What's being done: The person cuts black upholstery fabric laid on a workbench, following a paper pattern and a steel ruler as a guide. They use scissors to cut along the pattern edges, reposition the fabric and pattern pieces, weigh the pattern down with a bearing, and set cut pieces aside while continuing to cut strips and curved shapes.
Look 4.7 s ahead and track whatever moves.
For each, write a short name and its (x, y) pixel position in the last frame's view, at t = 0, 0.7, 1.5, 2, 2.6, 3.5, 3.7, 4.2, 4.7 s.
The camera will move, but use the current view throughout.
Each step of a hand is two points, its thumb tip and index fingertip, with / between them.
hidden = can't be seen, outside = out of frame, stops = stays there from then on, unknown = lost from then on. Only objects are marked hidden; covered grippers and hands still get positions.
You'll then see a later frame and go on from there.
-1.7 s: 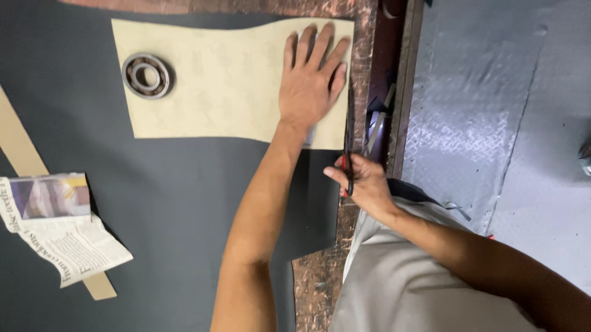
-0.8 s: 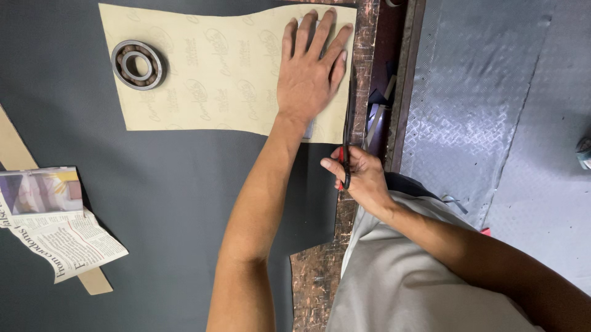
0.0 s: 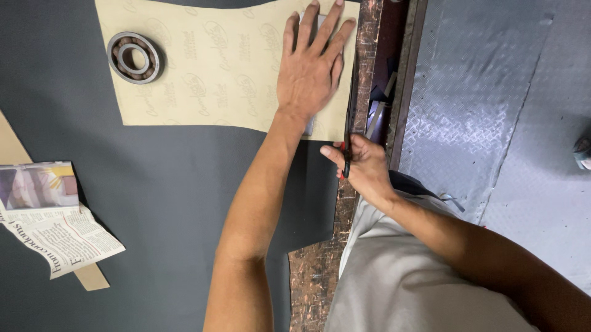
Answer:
black scissors with red-lined handles: (351, 118) (353, 122) (354, 117) (352, 120) (354, 117) (353, 110) (351, 114) (344, 102) (380, 69)
left hand: (339, 57)/(350, 22) (342, 71)/(356, 35) (344, 57)/(359, 14) (343, 62)/(356, 22) (341, 72)/(355, 35) (336, 76)/(351, 36) (333, 84)/(342, 42) (320, 67)/(329, 31) (323, 74)/(327, 37)
right hand: (326, 157)/(333, 156) (328, 149)/(333, 149) (324, 148)/(331, 150) (327, 149)/(332, 149) (328, 146)/(337, 151) (325, 138)/(331, 138) (325, 146)/(332, 144) (336, 141)/(356, 134) (385, 118)/(398, 103)

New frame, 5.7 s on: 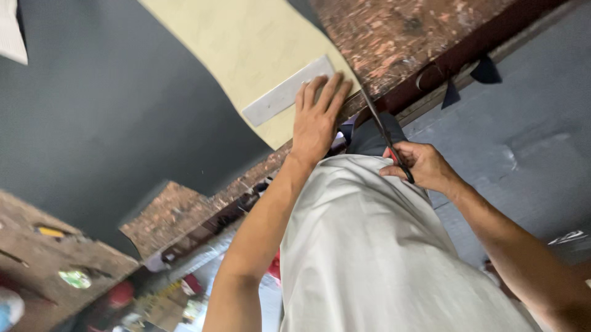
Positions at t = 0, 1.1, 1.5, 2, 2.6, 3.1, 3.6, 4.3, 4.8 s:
black scissors with red-lined handles: (380, 124) (383, 124) (383, 121) (381, 115) (376, 109) (371, 104) (364, 92) (361, 81) (359, 74)
left hand: (334, 112)/(348, 80) (336, 115)/(342, 80) (333, 112)/(341, 79) (342, 106)/(332, 57) (341, 107)/(315, 50) (336, 110)/(309, 51) (332, 111)/(309, 55) (331, 112)/(311, 72) (324, 105)/(302, 65)
right hand: (382, 174)/(385, 161) (379, 166)/(388, 154) (377, 163)/(387, 148) (376, 157)/(385, 142) (372, 149)/(382, 133) (367, 145)/(376, 128) (364, 138)/(374, 121) (362, 129)/(373, 111) (362, 122)/(371, 103)

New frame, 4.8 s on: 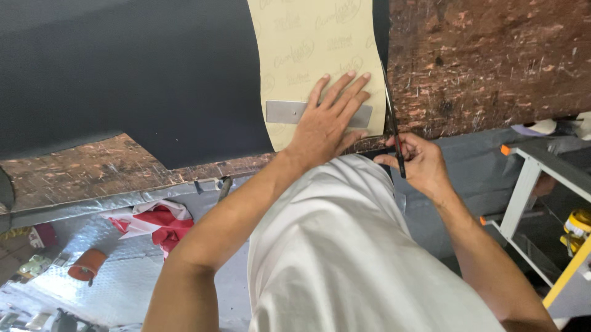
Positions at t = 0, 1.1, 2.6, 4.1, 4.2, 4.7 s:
black scissors with red-lined handles: (392, 120) (388, 107) (379, 86) (382, 44) (382, 44) (381, 27)
left hand: (365, 137)/(367, 95) (349, 56)/(366, 23) (354, 30)/outside outside outside outside
right hand: (377, 160)/(388, 147) (372, 149)/(385, 137) (357, 125)/(372, 116) (356, 87)/(369, 77) (356, 86)/(368, 75) (352, 72)/(366, 60)

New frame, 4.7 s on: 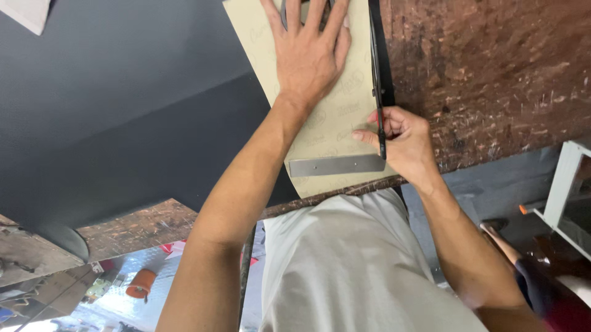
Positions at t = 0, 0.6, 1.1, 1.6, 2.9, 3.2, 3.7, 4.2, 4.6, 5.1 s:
black scissors with red-lined handles: (378, 92) (375, 70) (375, 60) (376, 51) (353, 41) (364, 40) (385, 38) outside outside outside
left hand: (343, 22)/outside (344, 21)/outside (345, 22)/outside (341, 30)/outside (325, 17)/outside (329, 24)/outside outside outside outside outside
right hand: (355, 134)/(368, 121) (354, 117)/(366, 106) (351, 109)/(365, 96) (348, 102)/(363, 89) (335, 90)/(344, 71) (338, 95)/(351, 84) (374, 96)/(381, 87) outside outside outside

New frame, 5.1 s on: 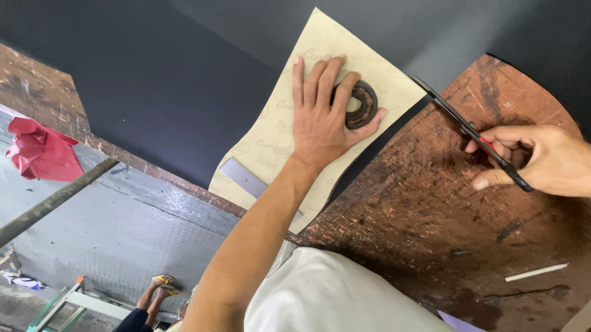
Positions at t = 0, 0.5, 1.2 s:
black scissors with red-lined handles: (470, 131) (472, 129) (435, 92)
right hand: (476, 189)/(475, 156) (471, 180)/(479, 155) (444, 148)/(455, 120)

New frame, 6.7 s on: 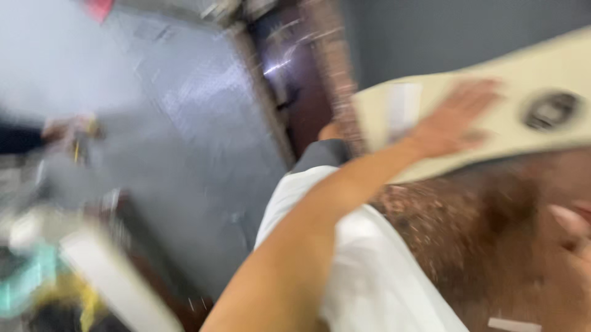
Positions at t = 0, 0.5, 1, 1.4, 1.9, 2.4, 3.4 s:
black scissors with red-lined handles: hidden (425, 213) (311, 149) (283, 133) (295, 117) (306, 117) (315, 110)
flat steel ruler: (403, 115) (403, 115) (403, 115) (393, 146) (386, 139) stops
left hand: (495, 136)/(506, 91) (459, 79)/(482, 63) (380, 98)/(419, 97) (386, 110)/(406, 131) (380, 81)/(400, 99) (347, 73)/(379, 94) (345, 73)/(414, 64)

